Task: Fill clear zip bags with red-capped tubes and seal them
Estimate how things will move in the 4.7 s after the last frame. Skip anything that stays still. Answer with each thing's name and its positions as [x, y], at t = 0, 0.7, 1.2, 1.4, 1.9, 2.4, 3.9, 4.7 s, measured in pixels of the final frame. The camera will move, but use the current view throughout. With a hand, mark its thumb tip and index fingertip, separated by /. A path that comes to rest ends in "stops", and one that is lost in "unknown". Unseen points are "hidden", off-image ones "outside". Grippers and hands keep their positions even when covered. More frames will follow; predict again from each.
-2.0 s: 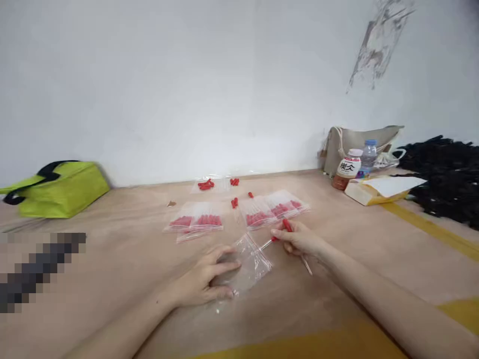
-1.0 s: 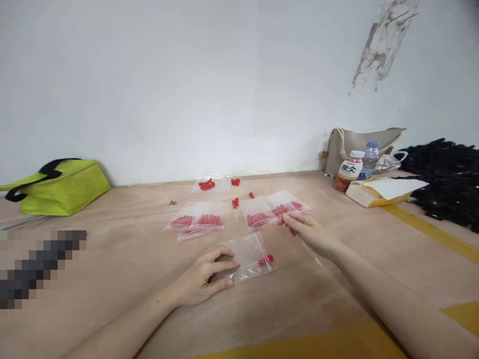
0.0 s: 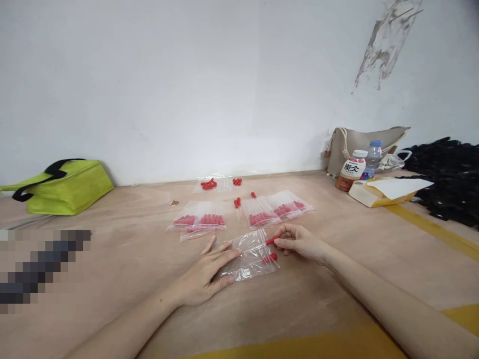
red-capped tube: [263, 244] [254, 257] [248, 261] [248, 261] [250, 260] [253, 259] hidden hidden
red-capped tube: [255, 198] [255, 198] [255, 198] [255, 198] [255, 198] [256, 199] [269, 237] [255, 256]
right hand: [273, 242]/[277, 239] [269, 264]/[263, 255] [259, 272]/[261, 259] [257, 256]/[265, 258] [262, 257]/[266, 237] [260, 197]/[259, 199] [276, 230]/[284, 230] [271, 263]/[270, 255]

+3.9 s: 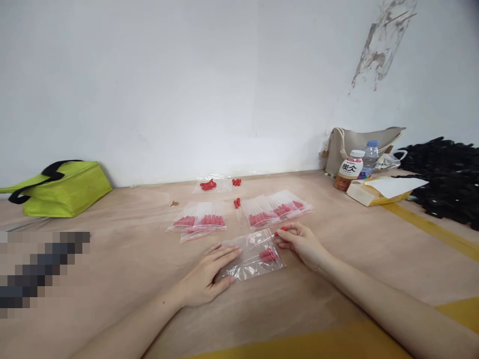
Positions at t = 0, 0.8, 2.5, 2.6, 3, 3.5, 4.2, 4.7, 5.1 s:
clear zip bag: [251, 254] [250, 257] [253, 258] [254, 258] [253, 258] [254, 259] [241, 266] [255, 261] [255, 260]
red-capped tube: [269, 237] [256, 256] [254, 257] [255, 256] hidden hidden hidden hidden hidden
red-capped tube: [239, 205] [239, 205] [291, 225] [291, 224] [266, 243] [256, 249] hidden hidden hidden
red-capped tube: [237, 208] [237, 208] [237, 208] [237, 208] [237, 208] [237, 208] hidden hidden [289, 228]
left hand: [234, 278]/[243, 252] [234, 279]/[243, 251] [235, 281]/[246, 256] [235, 282]/[245, 255] [234, 281]/[241, 246] [235, 281]/[244, 250] [233, 288]/[246, 259] [232, 270]/[245, 254] [233, 271]/[246, 256]
right hand: [276, 230]/[284, 230] [272, 263]/[271, 255] [289, 219]/[301, 206] [287, 221]/[298, 210] [273, 242]/[274, 239] [265, 245]/[268, 250] unknown

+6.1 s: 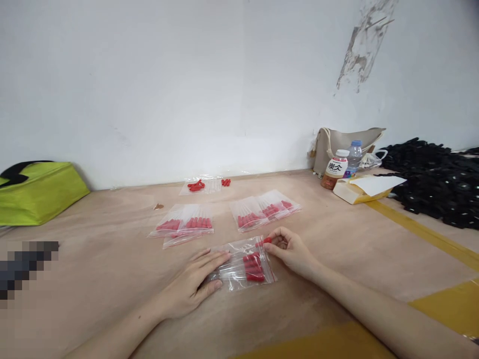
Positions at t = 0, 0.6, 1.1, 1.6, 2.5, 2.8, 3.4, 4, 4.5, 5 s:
clear zip bag: [242, 263] [242, 265] [243, 264] [255, 252] [235, 220] [232, 221] [232, 219] [231, 221] [232, 213] [231, 215]
clear zip bag of red-capped tubes: [248, 213] [248, 213] [245, 210] [259, 202] stops
clear zip bag of red-capped tubes: [271, 204] [271, 204] [270, 198] [281, 196] stops
clear zip bag of red-capped tubes: [287, 204] [287, 204] [290, 204] [300, 202] stops
red-capped tube: [257, 244] [241, 252] [241, 252] hidden hidden hidden hidden hidden hidden hidden
left hand: [219, 281]/[232, 255] [219, 281]/[233, 259] [218, 281]/[233, 260] [232, 242]/[248, 241] [233, 239]/[239, 227] [222, 244]/[228, 237] [218, 233]/[224, 230] [220, 234]/[220, 237] [241, 229]/[243, 229] [238, 229]/[239, 231]
right hand: [264, 244]/[269, 241] [267, 236]/[263, 235] [254, 215]/[252, 209] [268, 208]/[268, 208] [256, 234]/[252, 232] [253, 228]/[252, 232] [251, 226]/[248, 230] stops

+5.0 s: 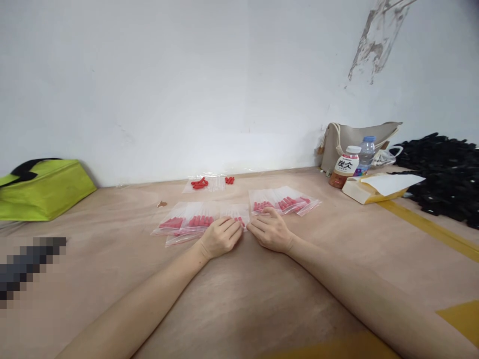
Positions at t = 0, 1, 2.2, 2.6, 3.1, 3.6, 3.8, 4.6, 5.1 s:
clear zip bag of red-capped tubes: [263, 201] [263, 201] [265, 201] [265, 220] [262, 227] [261, 226] [261, 226] [263, 222] [263, 221]
left hand: [241, 229]/[242, 231] [222, 228]/[218, 233] [256, 212]/[254, 216] [253, 234]/[255, 227] [248, 245]/[253, 243] [246, 243]/[249, 243] [247, 242]/[248, 242] [253, 236]/[257, 237] [262, 235]/[264, 233]
right hand: [253, 225]/[252, 229] [259, 221]/[253, 225] [280, 210]/[280, 213] [283, 226]/[279, 227] [280, 240]/[275, 236] [284, 235]/[279, 235] [284, 236]/[279, 235] [280, 233]/[279, 235] [274, 232]/[275, 234]

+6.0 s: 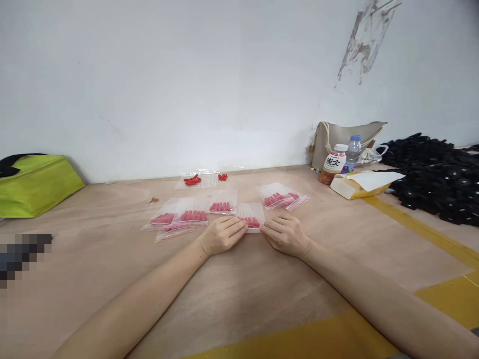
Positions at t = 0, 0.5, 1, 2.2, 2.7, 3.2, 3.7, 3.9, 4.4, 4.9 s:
left hand: [245, 231]/[250, 230] [247, 232]/[252, 232] [245, 230]/[252, 228] [248, 230]/[248, 228] [244, 226]/[244, 229] [245, 229]/[243, 227] [242, 225]/[239, 226] [238, 231]/[240, 223] [238, 222]/[241, 222] [241, 222]/[244, 220]
right hand: [264, 228]/[263, 231] [260, 229]/[258, 230] [261, 228]/[259, 229] [254, 228]/[255, 232] [253, 223]/[250, 227] [254, 221]/[250, 223] [256, 225]/[251, 224] [265, 229]/[255, 224] [262, 219]/[257, 223] [262, 218]/[261, 222]

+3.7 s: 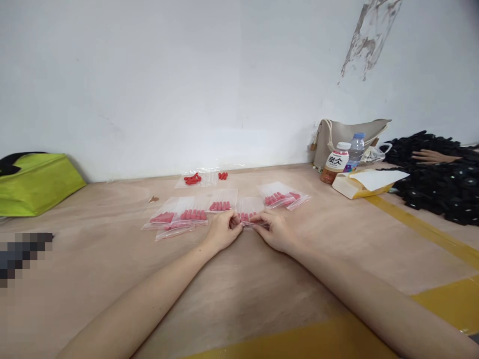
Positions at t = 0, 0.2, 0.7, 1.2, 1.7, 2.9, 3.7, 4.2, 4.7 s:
clear zip bag of red-capped tubes: [249, 213] [249, 214] [250, 210] [250, 210] [248, 213] [254, 205] [243, 194] stops
clear zip bag of red-capped tubes: [275, 194] [275, 194] [275, 194] [275, 194] [275, 194] [275, 194] [272, 194] [262, 198] [250, 202]
left hand: [242, 225]/[240, 226] [238, 231]/[240, 223] [238, 221]/[242, 222] [241, 221]/[244, 219] [243, 223]/[246, 223] [232, 219]/[229, 206] [235, 217]/[236, 205] [241, 213]/[242, 203] [237, 221]/[238, 202]
right hand: [256, 224]/[251, 223] [266, 229]/[256, 224] [262, 219]/[258, 223] [262, 218]/[261, 221] [259, 222]/[257, 225] [269, 210]/[272, 215] [272, 198]/[272, 194] unknown

